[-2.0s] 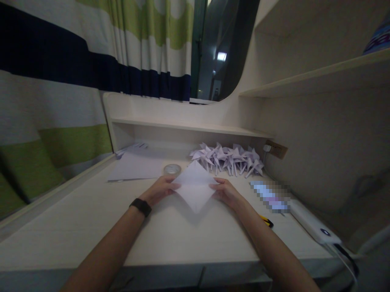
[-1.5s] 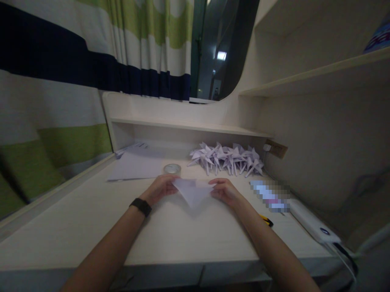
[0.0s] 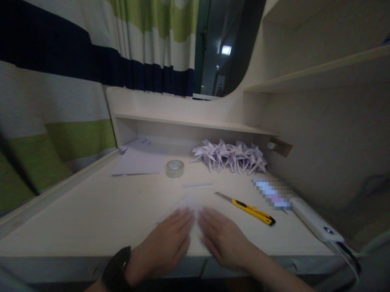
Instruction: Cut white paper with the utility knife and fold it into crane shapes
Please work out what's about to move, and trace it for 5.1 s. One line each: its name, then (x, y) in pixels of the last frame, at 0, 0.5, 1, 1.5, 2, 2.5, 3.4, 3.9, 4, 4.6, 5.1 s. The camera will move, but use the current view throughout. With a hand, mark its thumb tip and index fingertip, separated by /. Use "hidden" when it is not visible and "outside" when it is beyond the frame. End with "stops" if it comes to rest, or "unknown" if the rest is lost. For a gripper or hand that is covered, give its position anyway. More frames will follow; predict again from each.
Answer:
white square paper sheet: (193, 210) (193, 210) (192, 214) (191, 212) (204, 215) (205, 214) (200, 215) stops
yellow utility knife: (247, 209) (247, 209) (247, 209) (247, 209) (247, 209) (242, 206) (234, 211) (232, 208) (231, 207) (233, 218) (235, 223)
left hand: (186, 240)/(199, 221) (189, 245)/(200, 222) (164, 255)/(175, 225) (151, 255)/(161, 226) (208, 214)/(212, 201) (203, 207)/(208, 203) (199, 197)/(201, 193) (199, 195)/(202, 192) (200, 195)/(202, 193) (198, 194)/(199, 195) (200, 196)/(201, 196)
right hand: (205, 242)/(195, 221) (199, 252)/(194, 222) (214, 250)/(209, 226) (222, 250)/(217, 226) (221, 248)/(216, 227) (243, 214)/(238, 204) (232, 212)/(223, 208) (232, 212)/(222, 206) (231, 212)/(221, 207) (230, 221)/(222, 219) (232, 226)/(226, 226)

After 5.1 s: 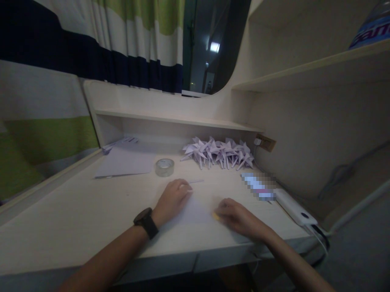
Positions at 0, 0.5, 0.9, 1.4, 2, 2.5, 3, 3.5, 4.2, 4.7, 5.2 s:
white square paper sheet: (191, 212) (193, 216) (193, 216) (193, 216) (193, 217) (193, 217) (189, 215) (188, 216) (186, 216) (186, 219) (185, 219)
yellow utility knife: (224, 217) (226, 220) (224, 222) (225, 223) (224, 226) (222, 222) (217, 213) (215, 212) (214, 214) (215, 218) (214, 219)
left hand: (190, 193)/(192, 193) (200, 223)/(206, 209) (199, 222)/(206, 208) unknown
right hand: (222, 219)/(216, 220) (224, 223)/(219, 224) (223, 225)/(217, 224) (223, 227)/(217, 226) (221, 233)/(221, 233) (220, 225)/(218, 226) (212, 214)/(208, 214) (210, 213)/(205, 212) (212, 215)/(206, 216) (213, 220)/(207, 219) (211, 222)/(206, 222)

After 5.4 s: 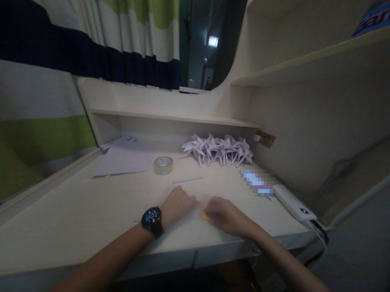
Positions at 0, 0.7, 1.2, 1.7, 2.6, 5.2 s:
white square paper sheet: (185, 217) (185, 216) (184, 215) (184, 215) (183, 216) (174, 173)
yellow utility knife: (213, 216) (214, 216) (213, 216) (212, 216) (212, 212) (235, 200)
left hand: (197, 203)/(190, 205) (198, 203)/(190, 204) (185, 212)/(189, 197) unknown
right hand: (211, 219)/(204, 219) (206, 227)/(200, 225) (205, 225)/(200, 224) (205, 226)/(199, 223) (205, 216)/(202, 217) (192, 219)/(186, 220)

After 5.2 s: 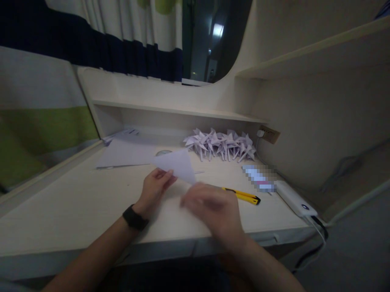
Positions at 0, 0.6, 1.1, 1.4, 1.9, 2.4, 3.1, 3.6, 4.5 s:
white square paper sheet: (175, 165) (174, 169) (177, 171) (181, 176) (178, 184) (177, 187) (183, 198) (183, 201) (184, 204)
yellow utility knife: (236, 195) (236, 195) (236, 195) (236, 195) (236, 195) (236, 195) (224, 191) (214, 201) (212, 203)
left hand: (176, 171)/(172, 170) (172, 177)/(167, 181) (168, 172)/(161, 168) (174, 166)/(173, 167) (173, 177)/(173, 176) (183, 176)/(182, 177) (179, 192)/(180, 194) (175, 197)/(176, 200) (190, 205)/(196, 194)
right hand: (192, 210)/(186, 211) (192, 180)/(191, 177) (194, 178)/(195, 180) (196, 182)/(198, 181) (195, 186)/(197, 188) (196, 187)/(196, 185) (226, 196)/(220, 193) (215, 203)/(209, 199) (210, 205)/(206, 203)

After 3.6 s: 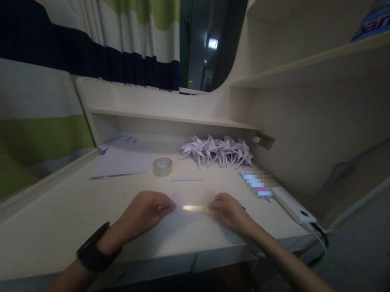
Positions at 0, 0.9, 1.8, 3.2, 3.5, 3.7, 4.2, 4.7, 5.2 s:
white square paper sheet: (182, 212) (183, 215) hidden (183, 217) (183, 214) (179, 212) (179, 209) (179, 195) (173, 200)
yellow utility knife: (213, 210) (212, 212) (213, 216) (215, 216) (223, 211) (226, 201) (224, 193) (206, 173) (187, 158)
left hand: (173, 207)/(175, 210) (189, 215)/(195, 203) unknown
right hand: (215, 212)/(209, 208) (209, 215)/(205, 212) (210, 219)/(206, 216) (210, 221)/(208, 221) (220, 215)/(217, 213) (224, 205)/(220, 202) (222, 195)/(218, 193) (202, 179)/(198, 179) (190, 176)/(192, 180)

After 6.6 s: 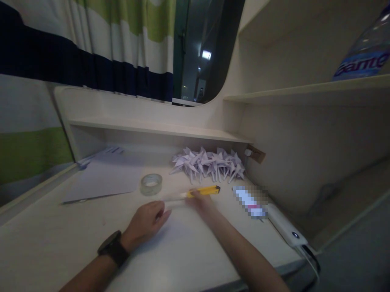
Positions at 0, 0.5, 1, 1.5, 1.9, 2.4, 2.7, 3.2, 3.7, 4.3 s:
white square paper sheet: (171, 221) (174, 220) (172, 220) (176, 218) (178, 217) stops
yellow utility knife: (195, 193) (198, 191) (200, 191) (210, 187) (216, 197) (216, 199) (214, 200) stops
left hand: (170, 211)/(161, 219) (173, 231)/(162, 225) (173, 233)/(169, 223) (177, 229)/(182, 222) (178, 227)/(181, 221) (175, 226)/(176, 223) (176, 226)/(176, 222) (175, 226)/(176, 223) (175, 226)/(175, 222) (174, 223)/(173, 226)
right hand: (193, 191)/(192, 190) (190, 196)/(193, 190) (192, 193)/(194, 190) (199, 191)/(199, 187) (200, 204)/(204, 199) (197, 208)/(201, 203) (193, 210)/(196, 208) (193, 212)/(196, 210) stops

